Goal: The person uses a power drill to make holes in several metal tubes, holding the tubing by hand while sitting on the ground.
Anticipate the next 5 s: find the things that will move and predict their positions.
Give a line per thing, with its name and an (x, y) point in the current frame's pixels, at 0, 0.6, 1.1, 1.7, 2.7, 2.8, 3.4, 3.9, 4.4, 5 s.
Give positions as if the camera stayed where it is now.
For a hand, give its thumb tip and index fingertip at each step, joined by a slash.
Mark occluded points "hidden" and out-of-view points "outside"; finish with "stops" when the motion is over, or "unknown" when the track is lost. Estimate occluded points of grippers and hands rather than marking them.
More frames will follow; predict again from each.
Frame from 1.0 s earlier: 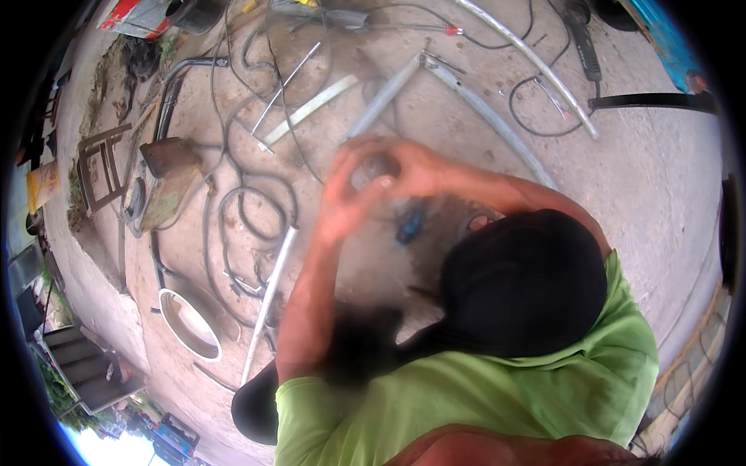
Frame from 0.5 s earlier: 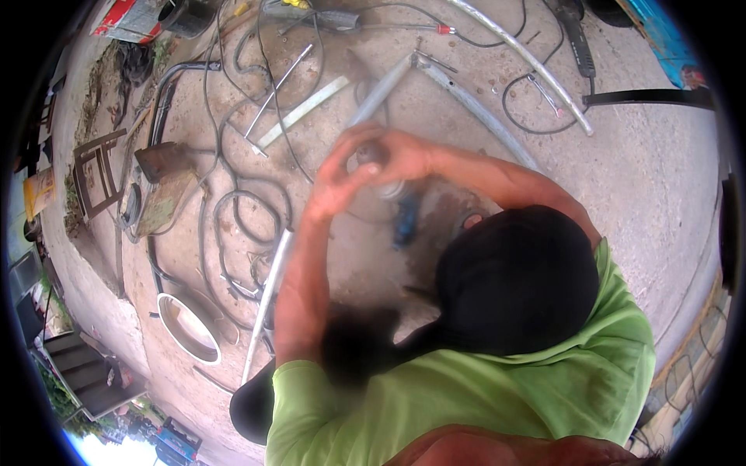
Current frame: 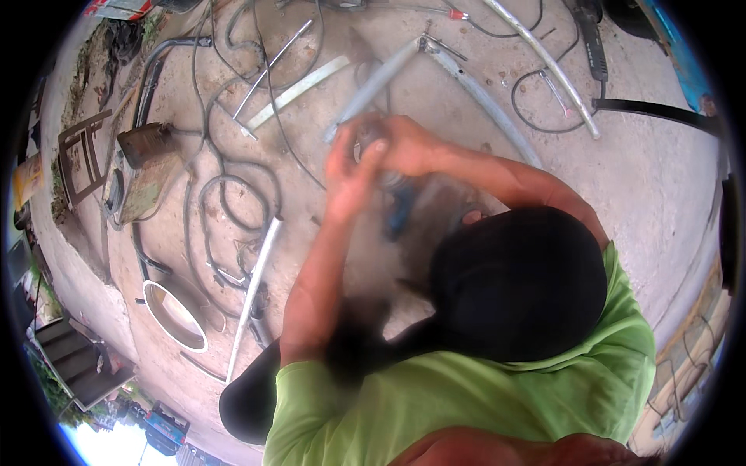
metal tube with dark round end: (372, 142) (367, 136) (371, 153) (379, 159) (381, 162) (382, 162) (387, 154) (373, 148) (379, 149) (375, 139)
hammer with pale handle: (305, 86) (305, 86) (305, 86) (305, 86) (305, 86) (305, 86) (307, 88) (291, 85) (225, 46) (340, 198)
left hand: (385, 146)/(371, 121) (388, 127)/(358, 132) (383, 166)/(358, 144) (395, 169)/(371, 148) (370, 160)/(367, 151) (367, 159)/(365, 151) (320, 92)/(313, 71) (304, 86)/(299, 70) (229, 38)/(216, 31) (334, 216)/(333, 193)
right hand: (363, 163)/(360, 141) (362, 158)/(371, 151) (369, 176)/(367, 160) (369, 181)/(365, 162) (377, 182)/(374, 162) (377, 182)/(374, 162) (383, 172)/(382, 150) (373, 169)/(371, 148) (377, 171)/(371, 148) (374, 164)/(371, 149)

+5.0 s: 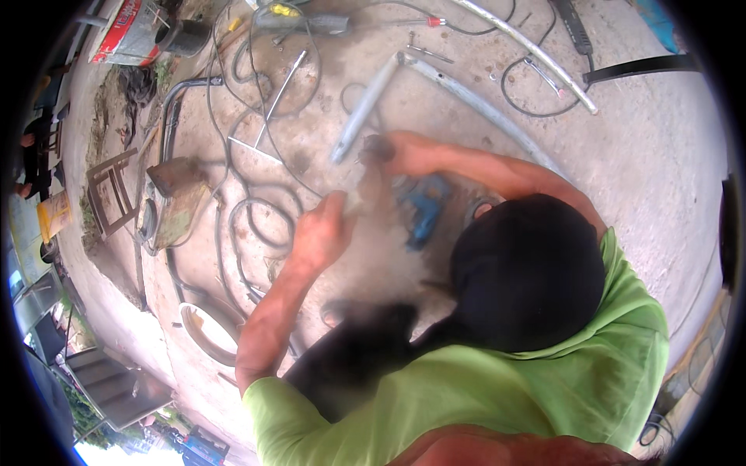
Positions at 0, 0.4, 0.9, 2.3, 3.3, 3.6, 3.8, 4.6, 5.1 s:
metal tube with dark round end: (379, 149) (380, 155) (378, 156) (385, 160) (380, 181) (381, 181) (381, 182) (390, 195) (389, 196)
hammer with pale handle: (351, 205) (361, 219) (370, 215) (333, 238) hidden hidden hidden hidden hidden
left hand: (349, 223)/(345, 202) (366, 236)/(359, 219) (365, 230)/(361, 212) (343, 244)/(330, 240) (398, 197)/(381, 169) (391, 197)/(380, 166) (392, 194)/(380, 168) (406, 209)/(392, 171) (392, 209)/(389, 177)
right hand: (381, 172)/(378, 159) (382, 178)/(382, 163) (377, 176)/(378, 160) (382, 179)/(381, 155) (378, 206)/(363, 180) (382, 206)/(367, 179) (380, 206)/(366, 179) (387, 211)/(374, 187) (388, 217)/(374, 192)

